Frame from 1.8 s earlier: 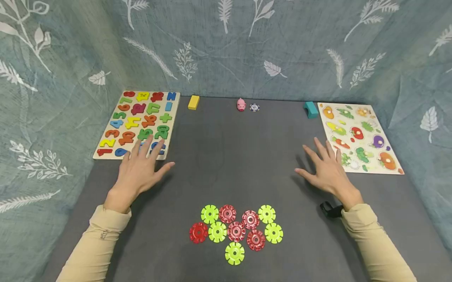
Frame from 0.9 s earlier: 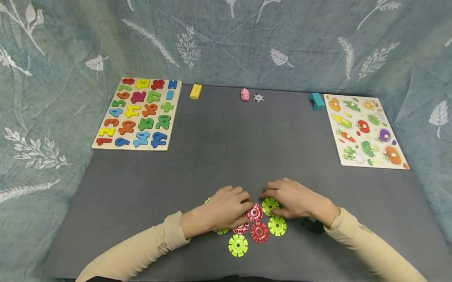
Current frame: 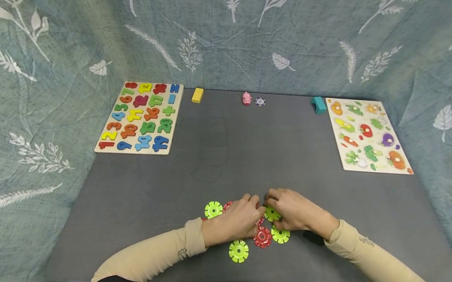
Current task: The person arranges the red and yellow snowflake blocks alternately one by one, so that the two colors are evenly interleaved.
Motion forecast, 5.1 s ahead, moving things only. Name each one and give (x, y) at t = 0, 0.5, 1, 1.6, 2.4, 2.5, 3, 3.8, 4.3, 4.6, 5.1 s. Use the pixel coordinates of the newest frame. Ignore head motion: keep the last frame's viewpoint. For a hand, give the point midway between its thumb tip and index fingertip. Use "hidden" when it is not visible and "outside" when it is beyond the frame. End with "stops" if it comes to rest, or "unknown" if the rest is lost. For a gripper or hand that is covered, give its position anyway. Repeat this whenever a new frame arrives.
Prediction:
red snowflake block: (260, 220) (259, 218) (201, 166) (187, 161) (184, 162) (184, 162) (184, 162) hidden hidden hidden hidden
yellow-green snowflake block: (272, 213) (271, 212) (270, 212) (258, 194) (200, 158) (197, 159) (197, 159) (201, 159) stops
left hand: (247, 217) (244, 214) (195, 168) (181, 161) (178, 163) (178, 163) (178, 164) (195, 160) stops
right hand: (260, 211) (263, 211) (260, 210) (246, 192) (192, 158) (191, 158) (189, 160) (221, 182) (251, 236) (252, 238) (251, 232)

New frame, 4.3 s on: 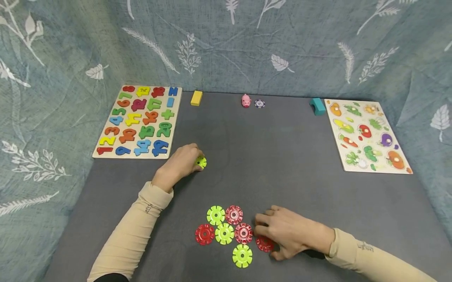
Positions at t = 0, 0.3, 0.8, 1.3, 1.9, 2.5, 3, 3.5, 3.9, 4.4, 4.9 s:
red snowflake block: (265, 243) (264, 246) (264, 242) (242, 186) (216, 164) stops
left hand: (196, 163) (195, 163) (195, 163) (195, 163) (194, 163) (194, 163) (194, 163) (209, 163) stops
right hand: (255, 240) (256, 242) (255, 236) (232, 186) (206, 163) (202, 163) (204, 163) (226, 169) (250, 202) (270, 234) (271, 235)

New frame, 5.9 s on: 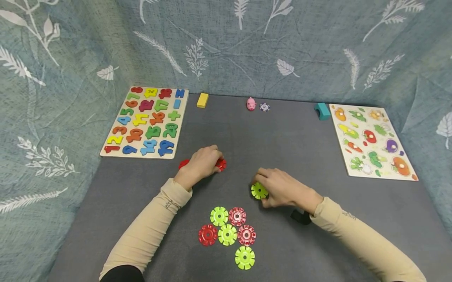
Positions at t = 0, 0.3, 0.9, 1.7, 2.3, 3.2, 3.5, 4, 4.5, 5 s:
yellow-green snowflake block: (259, 190) (247, 176) (235, 164) (234, 163) (234, 163) (238, 165) stops
left hand: (213, 165) (213, 165) (213, 165) (213, 164) (213, 163) (231, 165) stops
right hand: (249, 190) (236, 177) (225, 165) (223, 164) (223, 165) (226, 211) (225, 218) (224, 217) (227, 216) (230, 210)

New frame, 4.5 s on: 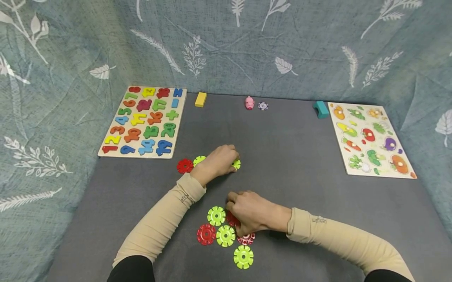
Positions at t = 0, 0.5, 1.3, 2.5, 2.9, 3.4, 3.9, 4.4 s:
red snowflake block: (232, 219) (237, 211) (254, 166) stops
left hand: (228, 166) (228, 165) (228, 166) (228, 166) (228, 166) (236, 163) (242, 166) (243, 165)
right hand: (226, 216) (230, 210) (246, 167) (237, 163) (236, 164) (247, 175) (236, 238) (238, 260)

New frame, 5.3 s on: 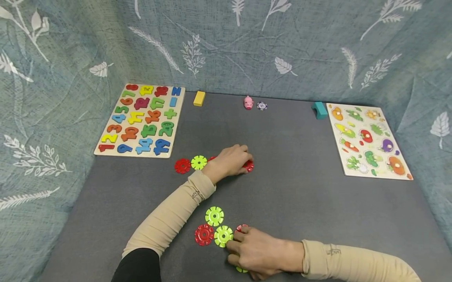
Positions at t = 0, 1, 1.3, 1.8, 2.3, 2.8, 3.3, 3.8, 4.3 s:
yellow-green snowflake block: (242, 268) (256, 212) (264, 185) (263, 168) stops
right hand: (234, 258) (248, 211) (255, 185) (252, 169) (250, 165) (250, 165) (249, 166) (250, 170) (236, 215)

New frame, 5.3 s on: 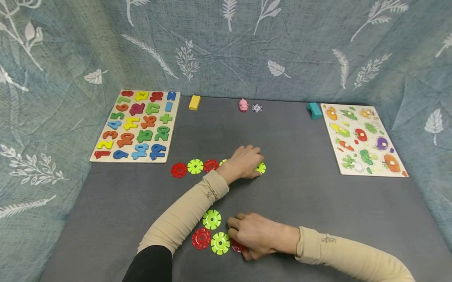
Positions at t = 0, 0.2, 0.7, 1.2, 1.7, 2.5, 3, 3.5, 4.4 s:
red snowflake block: (237, 245) (237, 247) (238, 246) (247, 232) (270, 196) (274, 168) stops
right hand: (229, 240) (230, 240) (231, 240) (240, 228) (261, 195) (264, 169) (262, 169) (261, 169) (244, 199)

